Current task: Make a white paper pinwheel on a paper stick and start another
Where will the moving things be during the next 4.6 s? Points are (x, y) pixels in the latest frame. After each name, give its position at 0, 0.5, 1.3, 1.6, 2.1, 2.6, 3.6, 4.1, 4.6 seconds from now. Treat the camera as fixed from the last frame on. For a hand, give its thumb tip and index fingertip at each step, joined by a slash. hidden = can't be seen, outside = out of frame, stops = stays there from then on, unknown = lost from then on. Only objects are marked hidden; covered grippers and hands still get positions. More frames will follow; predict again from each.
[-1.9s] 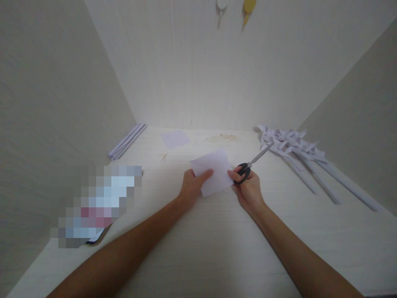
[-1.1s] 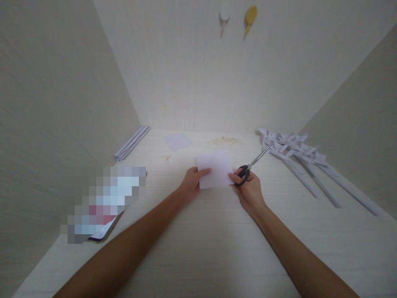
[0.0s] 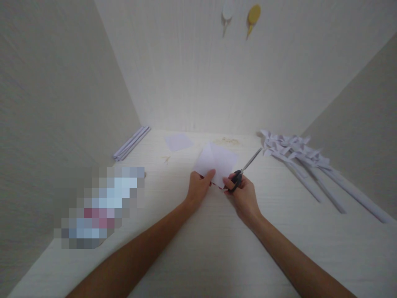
white creased paper square: (217, 164) (213, 138) (219, 144) stops
black-handled scissors: (243, 171) (247, 176) (230, 186) stops
left hand: (214, 169)/(214, 181) (215, 152)/(213, 157) (223, 157)/(221, 155) stops
right hand: (224, 177)/(229, 179) (239, 190)/(234, 191) (227, 199)/(228, 207) (225, 198)/(225, 208) (224, 199)/(229, 210) stops

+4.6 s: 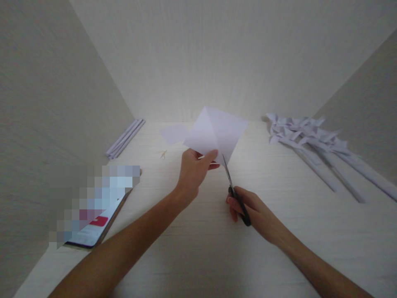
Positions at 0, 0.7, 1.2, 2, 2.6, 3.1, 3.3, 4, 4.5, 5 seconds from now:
white creased paper square: (215, 134) (217, 134) (217, 134) (216, 135) (216, 135) (218, 136) (218, 137) (226, 145) stops
left hand: (220, 150)/(219, 148) (221, 150)/(219, 147) (221, 150)/(220, 148) (221, 151)/(219, 148) (221, 151)/(218, 148) (222, 151)/(220, 149) (224, 153)/(220, 149) (228, 161)/(227, 156) stops

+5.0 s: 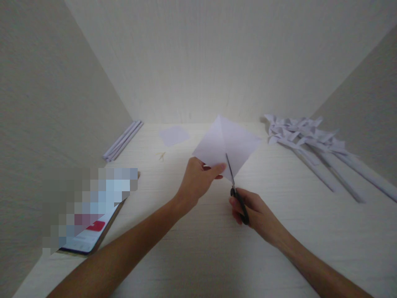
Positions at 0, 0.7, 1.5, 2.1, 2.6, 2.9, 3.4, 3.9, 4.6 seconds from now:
white creased paper square: (226, 146) (226, 146) (226, 148) (229, 147) (229, 148) (210, 131) (214, 134) stops
left hand: (227, 163)/(227, 159) (228, 164)/(226, 160) (228, 165)/(226, 160) (212, 149)/(206, 155) (224, 164)/(226, 158) (216, 149)/(214, 142) (218, 153)/(217, 149) stops

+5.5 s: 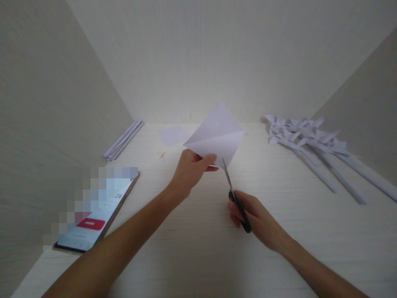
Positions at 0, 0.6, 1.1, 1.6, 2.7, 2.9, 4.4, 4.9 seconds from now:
white creased paper square: (218, 137) (218, 137) (218, 136) (219, 136) (227, 147) stops
left hand: (220, 155)/(220, 150) (221, 155)/(221, 151) (220, 155)/(221, 151) (220, 155)/(220, 149) (228, 166)/(229, 160) (228, 165)/(229, 161) (222, 157)/(219, 153) (216, 151)/(214, 151)
right hand: (225, 201)/(235, 213) (226, 201)/(236, 213) (225, 203)/(237, 214) (225, 201)/(236, 214) (227, 197)/(236, 212) (227, 198)/(236, 211) (226, 197)/(235, 210) (235, 197)/(236, 212)

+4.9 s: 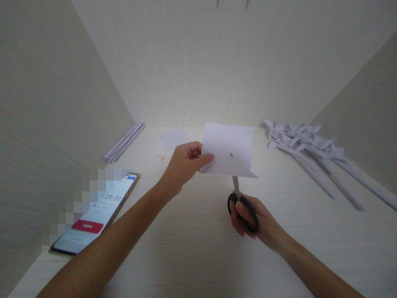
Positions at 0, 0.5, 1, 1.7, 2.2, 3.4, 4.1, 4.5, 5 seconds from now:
white creased paper square: (228, 150) (226, 155) (204, 135) (210, 140) (211, 140) stops
black-handled scissors: (237, 190) (237, 189) (229, 192) stops
left hand: (217, 156)/(214, 155) (226, 171)/(225, 170) (211, 149)/(209, 148) (217, 153)/(214, 150) (217, 155)/(215, 150) (218, 156)/(215, 150) (222, 167)/(224, 168) stops
right hand: (234, 201)/(236, 217) (234, 200)/(235, 214) (224, 207)/(233, 220) (222, 210)/(233, 221) (222, 210)/(233, 222) (222, 208)/(233, 220) stops

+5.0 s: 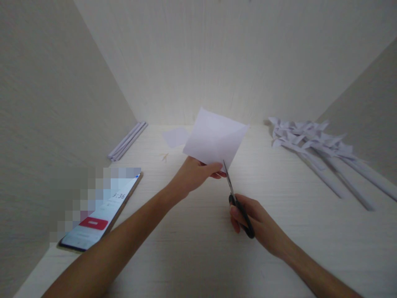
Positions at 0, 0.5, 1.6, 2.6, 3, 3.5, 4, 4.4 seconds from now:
left hand: (225, 165)/(228, 166) (223, 167)/(226, 168) (221, 168)/(224, 169) (223, 171)/(226, 174) stops

